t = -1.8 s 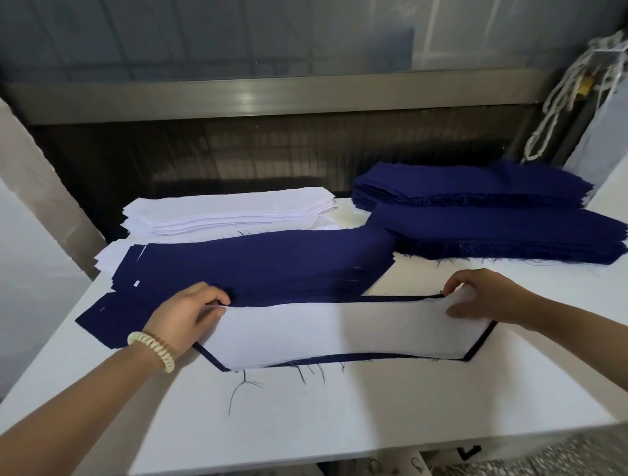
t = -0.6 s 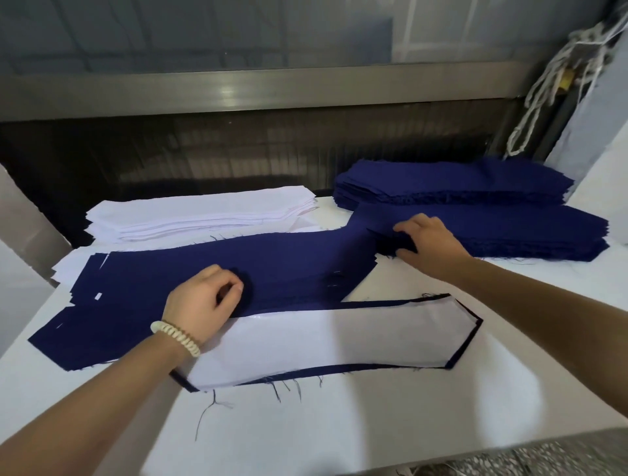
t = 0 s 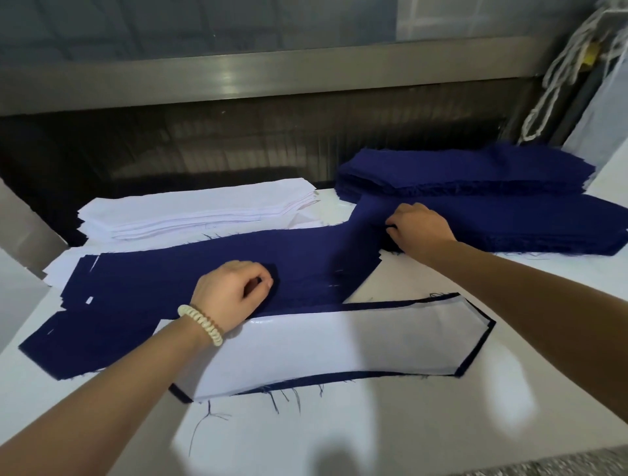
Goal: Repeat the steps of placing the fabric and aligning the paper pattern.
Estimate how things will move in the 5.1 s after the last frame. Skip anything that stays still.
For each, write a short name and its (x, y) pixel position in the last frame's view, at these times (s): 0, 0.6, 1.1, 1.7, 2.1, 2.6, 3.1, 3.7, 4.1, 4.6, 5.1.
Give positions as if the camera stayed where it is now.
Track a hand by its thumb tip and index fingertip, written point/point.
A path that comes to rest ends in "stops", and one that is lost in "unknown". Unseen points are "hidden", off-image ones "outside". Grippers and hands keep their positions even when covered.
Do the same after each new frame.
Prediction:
navy fabric collar piece: (488, 216) (496, 210) (428, 239) (323, 257) (311, 324) (298, 350) (300, 354) (300, 356) (303, 351) (307, 354) (309, 353)
left hand: (267, 277)/(269, 283) (322, 256)/(325, 239) (301, 246)/(323, 229) (221, 269)/(216, 252) (197, 315)/(192, 291) (174, 334)/(177, 328) (174, 352)/(177, 344) (171, 356)/(175, 348) (196, 352)/(155, 327) (188, 360)/(157, 317) (180, 345)/(167, 322)
right hand: (389, 221)/(387, 216) (396, 204)/(396, 204) (369, 251)/(355, 229) (433, 250)/(414, 232) (454, 306)/(434, 297) (456, 322)/(429, 324) (448, 316)/(423, 325) (447, 333)/(423, 331) (435, 317)/(434, 285) (423, 315)/(435, 321) (429, 313)/(433, 313)

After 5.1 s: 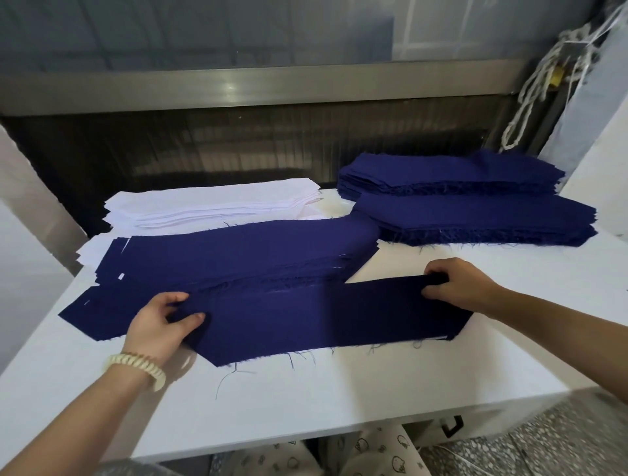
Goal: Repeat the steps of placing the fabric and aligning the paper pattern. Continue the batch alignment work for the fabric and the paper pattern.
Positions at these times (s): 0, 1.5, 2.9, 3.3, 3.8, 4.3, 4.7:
navy fabric collar piece: (319, 316) (234, 238) (240, 243) stops
navy fabric collar piece: (475, 211) (475, 211) (477, 217) (475, 215) (477, 213) (454, 218) (401, 240)
left hand: (204, 314)/(192, 295) (120, 237)/(123, 230) (315, 244)/(324, 229) (329, 251)/(334, 236) (340, 246)/(342, 233) (341, 235)/(345, 219) (316, 265)/(329, 260)
right hand: (421, 290)/(424, 289) (329, 218)/(328, 208) (393, 213)/(391, 207) (393, 212)/(398, 212) (392, 212)/(399, 211) (371, 228)/(374, 224) (398, 260)/(377, 228)

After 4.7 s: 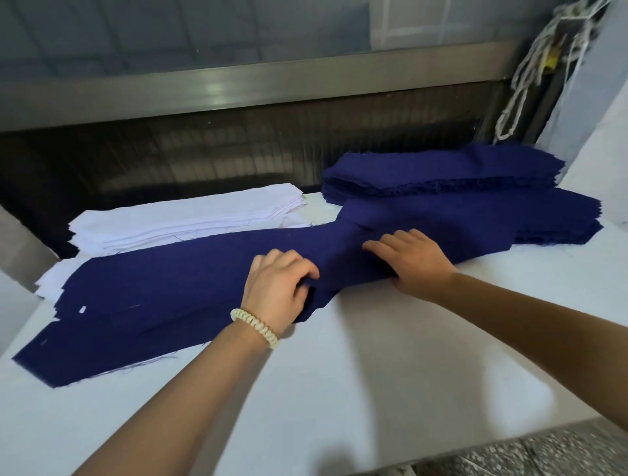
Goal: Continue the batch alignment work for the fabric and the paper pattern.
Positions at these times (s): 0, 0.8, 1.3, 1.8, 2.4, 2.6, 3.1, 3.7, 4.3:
navy fabric collar piece: (392, 245) (349, 330) (337, 340) (316, 351) (309, 354) stops
white paper collar pattern: hidden hidden hidden hidden hidden hidden (187, 245) (194, 234) (206, 228)
left hand: (296, 286)/(310, 280) (192, 362)/(225, 325) (164, 358)/(196, 357) (135, 371)/(167, 378) (164, 280)/(171, 282) (170, 266)/(171, 255) (182, 254)/(183, 252) (202, 245)/(211, 245) (225, 250)/(229, 242)
right hand: (388, 271)/(364, 238) (424, 347)/(370, 337) (399, 359)/(356, 345) (343, 313)/(320, 303) (282, 246)/(282, 222) (277, 243)/(279, 222) (270, 238)/(271, 218) (268, 209)/(260, 198) (275, 205)/(268, 210)

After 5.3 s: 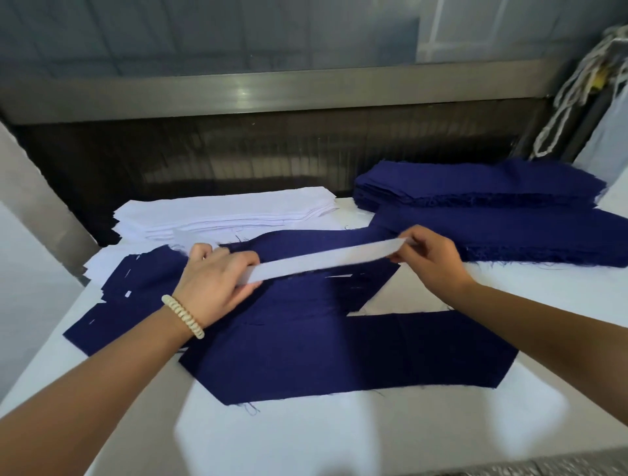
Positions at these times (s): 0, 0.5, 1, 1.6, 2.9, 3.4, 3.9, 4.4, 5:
navy fabric collar piece: (280, 261) (280, 261) (280, 261) (280, 261) (280, 261) (280, 261) (280, 261) (275, 266) (253, 260)
white paper collar pattern: (294, 264) (328, 296) (328, 320) (342, 342) (346, 344) (349, 345) (339, 351) stops
left hand: (256, 277)/(252, 265) (237, 309)/(246, 296) (244, 332)/(250, 328) (229, 359)/(237, 360) (219, 364)/(237, 356) (206, 386)/(231, 368) (230, 321)/(234, 313) (190, 314)/(212, 293) (171, 262)/(183, 246)
right hand: (396, 247)/(393, 252) (444, 274)/(440, 268) (439, 320)/(428, 307) (474, 349)/(456, 332) (488, 344)/(469, 336) (508, 345)/(478, 348) (380, 289)/(356, 282) (297, 269)/(286, 251) (300, 242)/(295, 228)

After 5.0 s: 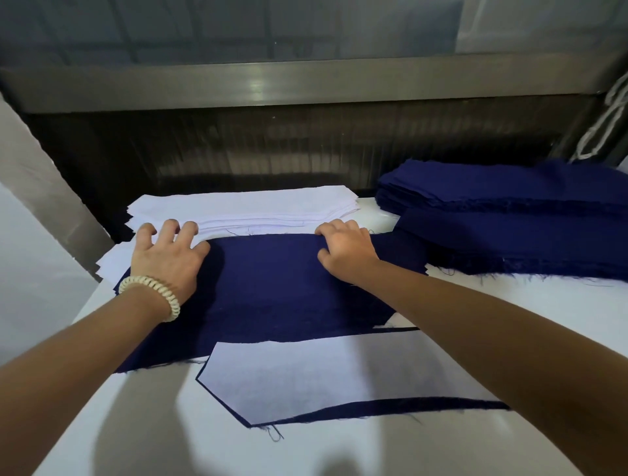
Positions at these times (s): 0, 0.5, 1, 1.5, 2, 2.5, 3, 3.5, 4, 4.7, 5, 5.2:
white paper collar pattern: hidden (242, 236) (242, 236) (251, 218) (272, 222) (316, 276) (343, 310) (345, 329) (356, 350) (363, 351) (366, 358) (367, 358)
left hand: (186, 263)/(199, 246) (211, 244)/(200, 242) (212, 246)/(210, 249) (195, 235)/(194, 228) (208, 224)/(212, 222) (259, 274)/(263, 263) (256, 326)/(249, 328) (261, 320)/(247, 328) (265, 356)/(247, 358) (252, 354)/(250, 358) (260, 361)/(261, 364) (260, 369)/(263, 365)
right hand: (321, 246)/(316, 230) (324, 235)/(329, 241) (324, 238)/(326, 240) (335, 220)/(322, 182) (358, 208)/(350, 187) (422, 248)/(405, 219) (486, 288)/(469, 250) (480, 331)/(477, 312) (494, 331)/(500, 305) (509, 334)/(496, 302) (513, 347)/(498, 317) (511, 341)/(501, 319)

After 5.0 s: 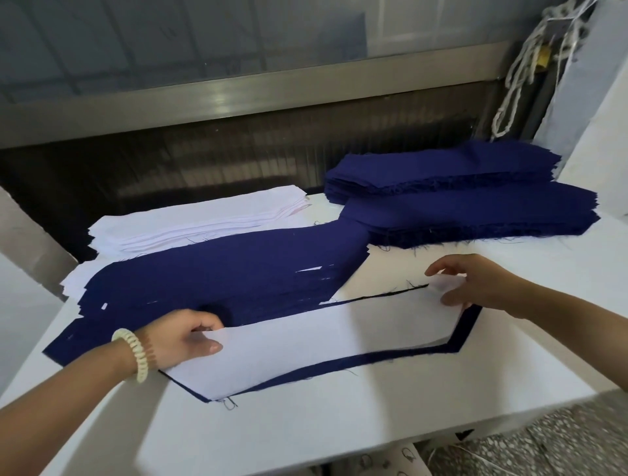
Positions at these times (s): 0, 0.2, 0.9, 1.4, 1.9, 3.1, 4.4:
navy fabric collar piece: (469, 205) (469, 205) (469, 205) (469, 205) (469, 205) (465, 203) (326, 276)
left hand: (218, 348)/(218, 350) (218, 354)/(219, 350) (217, 356)/(218, 348) (217, 357)/(227, 315) (240, 306)/(244, 311) (352, 215)/(346, 178) (220, 295)/(227, 287)
right hand: (440, 304)/(425, 280) (438, 299)/(428, 281) (452, 303)/(432, 284) (441, 294)/(429, 274) (400, 240)/(393, 221) (371, 202)/(377, 204) (444, 269)/(428, 257)

